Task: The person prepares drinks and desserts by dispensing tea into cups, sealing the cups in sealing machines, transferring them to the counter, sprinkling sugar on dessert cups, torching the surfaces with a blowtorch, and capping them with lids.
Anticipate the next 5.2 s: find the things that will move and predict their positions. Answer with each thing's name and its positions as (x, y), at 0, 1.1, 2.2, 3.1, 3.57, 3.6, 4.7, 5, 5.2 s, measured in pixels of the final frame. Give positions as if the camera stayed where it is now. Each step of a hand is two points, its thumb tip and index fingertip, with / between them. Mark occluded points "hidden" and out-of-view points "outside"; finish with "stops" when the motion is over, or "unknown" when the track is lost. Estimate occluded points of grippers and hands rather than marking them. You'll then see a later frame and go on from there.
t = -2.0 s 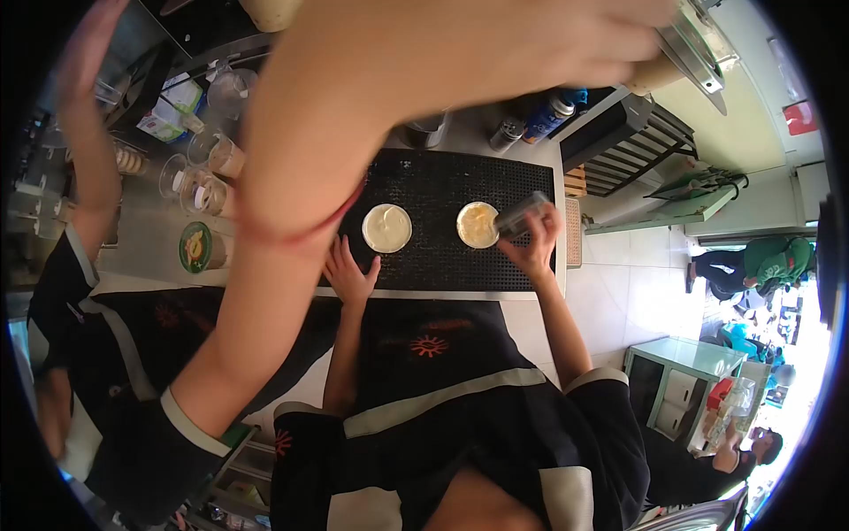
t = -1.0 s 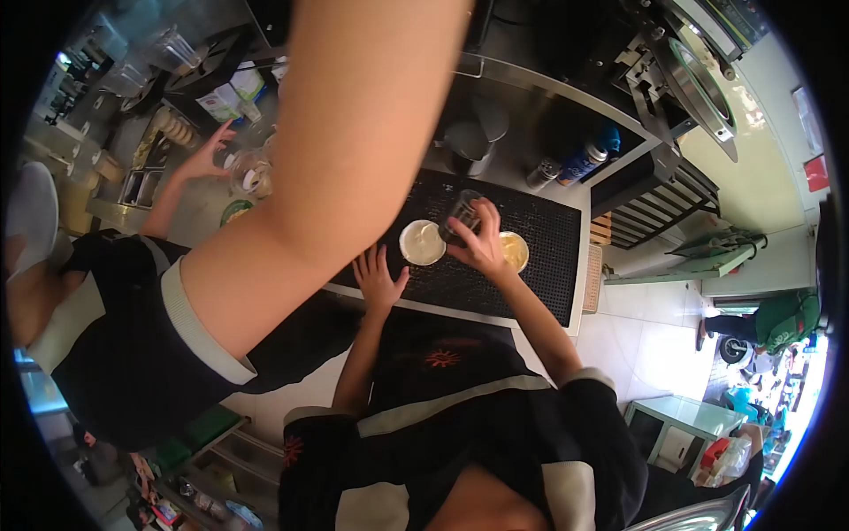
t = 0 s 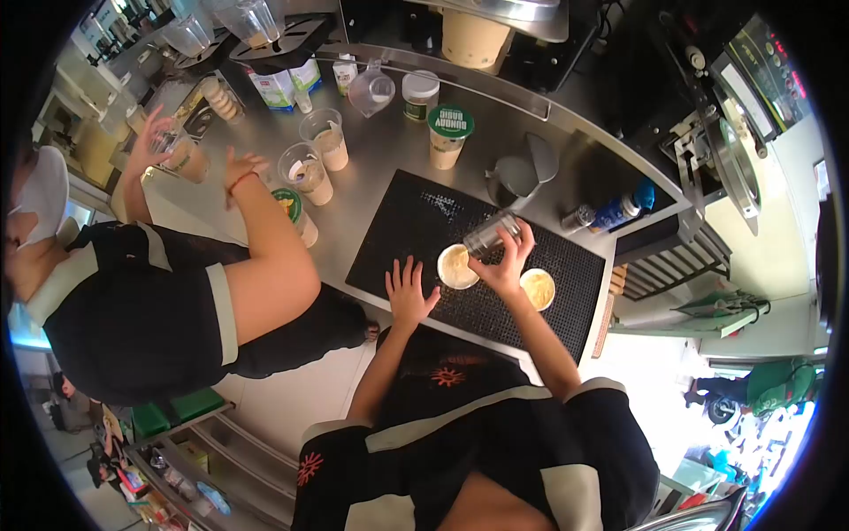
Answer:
clear sugar shaker with perforated metal lid: (491, 234) (511, 244) (539, 235) stops
metal ring rim guard with handle: (515, 175) (515, 175) (514, 175) (518, 175) (521, 171) (523, 170) (537, 290) stops
left hand: (438, 286)/(421, 260) (439, 288)/(423, 262) (429, 288)/(436, 287) (418, 303)/(422, 303) (427, 298)/(430, 297) (429, 298)/(432, 296) (534, 167)/(528, 147) (553, 187)/(555, 164) (578, 219)/(586, 199)
right hand: (472, 258)/(490, 229) (490, 271)/(511, 238) (483, 173)/(485, 169) (493, 174)/(495, 169) (529, 171)/(533, 174) (534, 178)/(537, 180) (565, 322)/(560, 317) (613, 262)/(630, 261) (639, 200)/(661, 205)

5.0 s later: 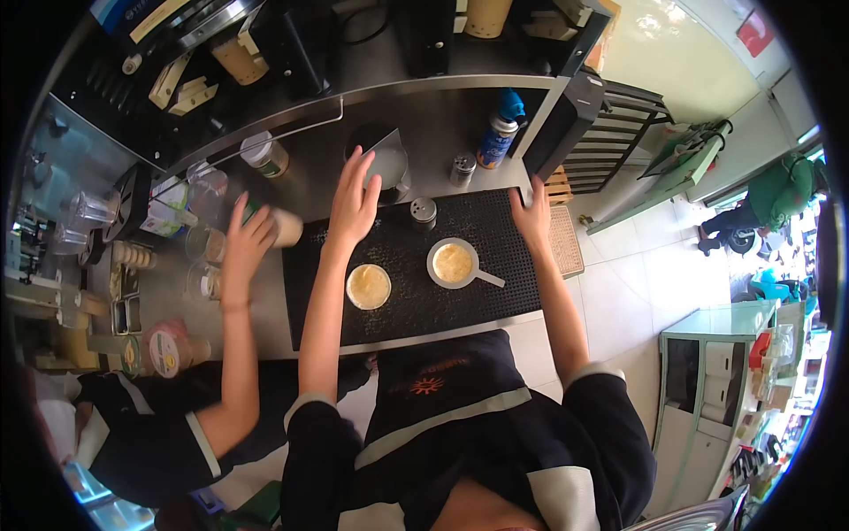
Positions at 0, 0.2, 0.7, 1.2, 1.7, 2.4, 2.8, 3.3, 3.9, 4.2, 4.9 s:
blue blowtorch with gas canister: (499, 135) (496, 138) (517, 234) (544, 288) (538, 329) (531, 332) (528, 341) (529, 333) (532, 333) (533, 334) (534, 318)
left hand: (378, 177)/(370, 153) (390, 207)/(391, 180) (526, 265)/(494, 215) (552, 326)/(536, 262) (414, 485)/(431, 457) (507, 361)/(515, 345) (524, 321)/(530, 310) (530, 316)/(522, 293) (523, 315)/(527, 313) (521, 313)/(525, 305) (536, 336)/(536, 329)
right hand: (511, 194)/(532, 180) (502, 115)/(530, 104) (505, 176)/(523, 162) (538, 264)/(540, 208) (507, 313)/(503, 301) (509, 327)/(505, 294) (505, 320)/(501, 295) (507, 318)/(504, 301) (509, 318)/(508, 302) stops

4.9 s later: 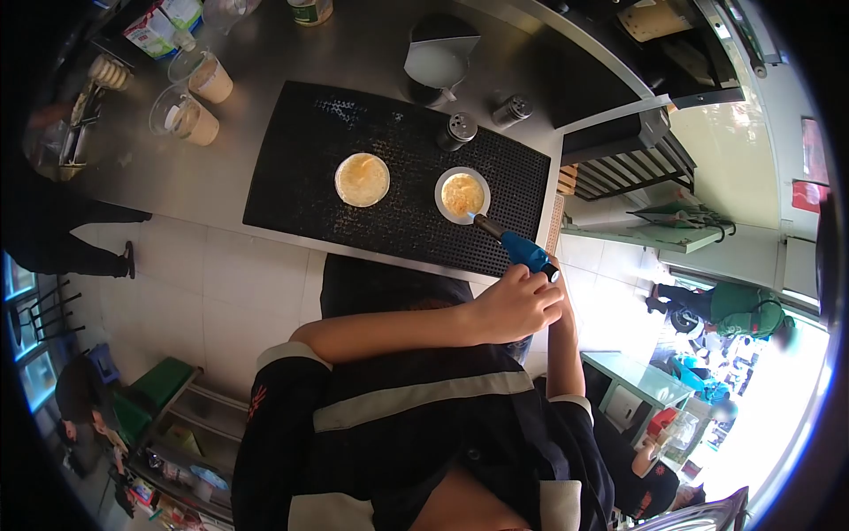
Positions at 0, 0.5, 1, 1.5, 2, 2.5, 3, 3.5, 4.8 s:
metal ring rim guard with handle: (462, 195) (462, 195) (462, 195) (462, 195) (462, 195) (462, 195) (462, 195) (464, 196) (362, 183)
blue blowtorch with gas canister: (524, 292) (521, 290) (519, 282) (517, 279) (529, 295) (534, 297) (535, 298) (535, 300) (500, 284)
left hand: (541, 315)/(544, 309) (538, 319)/(540, 313) (531, 320)/(536, 312) (523, 326)/(522, 317) (476, 311)/(466, 301) (496, 249)/(496, 252) (498, 236)/(496, 241) (503, 232)/(502, 241) (395, 230)/(400, 232)
right hand: (510, 275)/(516, 260) (503, 264)/(518, 249) (499, 257)/(515, 233) (502, 245)/(519, 227) (516, 250)/(522, 241) (518, 254)/(529, 235) (520, 255)/(537, 231) (524, 255)/(538, 235) (484, 265)/(488, 240)

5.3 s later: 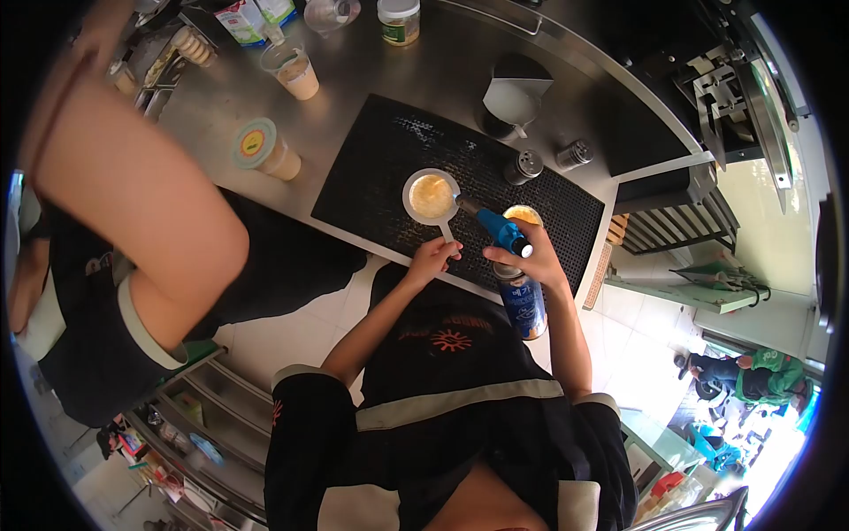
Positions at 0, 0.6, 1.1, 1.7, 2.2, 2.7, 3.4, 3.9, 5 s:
left hand: (455, 244)/(460, 247) (459, 251)/(461, 248) (498, 297)/(505, 287) (511, 273)/(524, 256) (511, 253)/(521, 234) (499, 248)/(513, 224) (517, 251)/(532, 234) (499, 208)/(510, 183) (515, 265)/(529, 248)
right hand: (488, 255)/(500, 235) (478, 249)/(491, 232) (486, 266)/(491, 238) (491, 258)/(489, 242) (484, 246)/(485, 231) (479, 235)/(479, 222) (490, 229)/(493, 196) (488, 260)/(497, 236) (492, 254)/(488, 238)

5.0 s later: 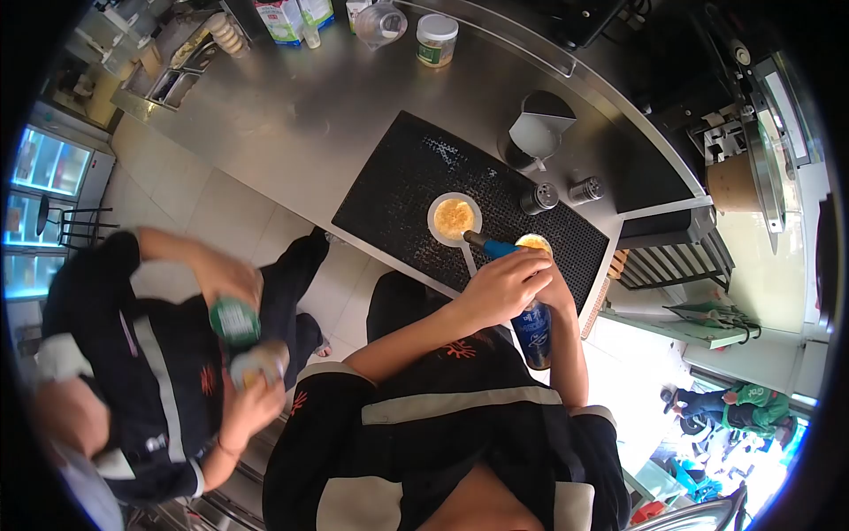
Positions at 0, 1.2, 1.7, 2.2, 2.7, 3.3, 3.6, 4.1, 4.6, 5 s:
blue blowtorch with gas canister: (529, 317) (527, 307) (530, 308) (568, 343) (591, 330) (586, 306) (583, 285) (638, 223) (629, 198) (629, 197)
left hand: (533, 289)/(548, 274) (526, 276)/(545, 262) (534, 282)/(549, 262) (537, 346)/(541, 347) (580, 349)/(598, 342) (598, 355)/(612, 341) (593, 349)/(611, 338) (458, 282)/(459, 272) (456, 259)/(453, 258) (467, 265)/(465, 263)
right hand: (510, 277)/(508, 262) (508, 266)/(506, 247) (512, 268)/(515, 244) (527, 350)/(530, 327) (569, 326)/(566, 307) (582, 330)/(589, 312) (596, 321)/(605, 294) (653, 204)/(671, 202) (651, 179)/(665, 182) (634, 189)/(668, 192)

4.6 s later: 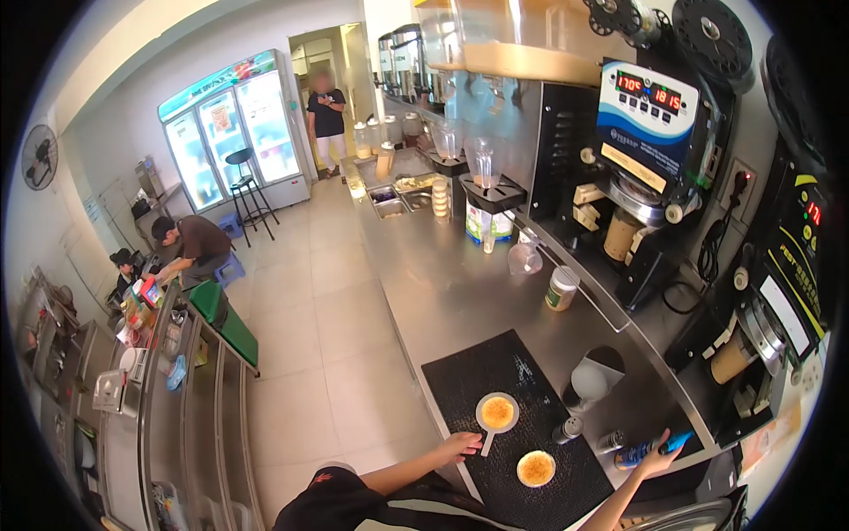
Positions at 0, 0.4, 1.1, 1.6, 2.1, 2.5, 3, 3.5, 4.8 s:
metal ring rim guard with handle: (497, 413) (496, 412) (590, 380) (587, 380) (587, 380) (587, 380) hidden hidden hidden
left hand: (480, 434)/(480, 439) (485, 444)/(485, 446) (582, 404)/(580, 410) (454, 395)/(478, 393) (224, 372)/(240, 347) (306, 473)/(311, 477) (311, 504)/(313, 504) (327, 504)/(328, 502) (288, 488)/(290, 490)
right hand: (669, 431)/(684, 436) (650, 438)/(682, 444) (545, 516)/(587, 519) (502, 502)/(528, 492) (423, 464)/(424, 457) (397, 492)/(398, 489) (435, 420)/(438, 419) (438, 420)/(441, 404) (431, 412)/(436, 407)

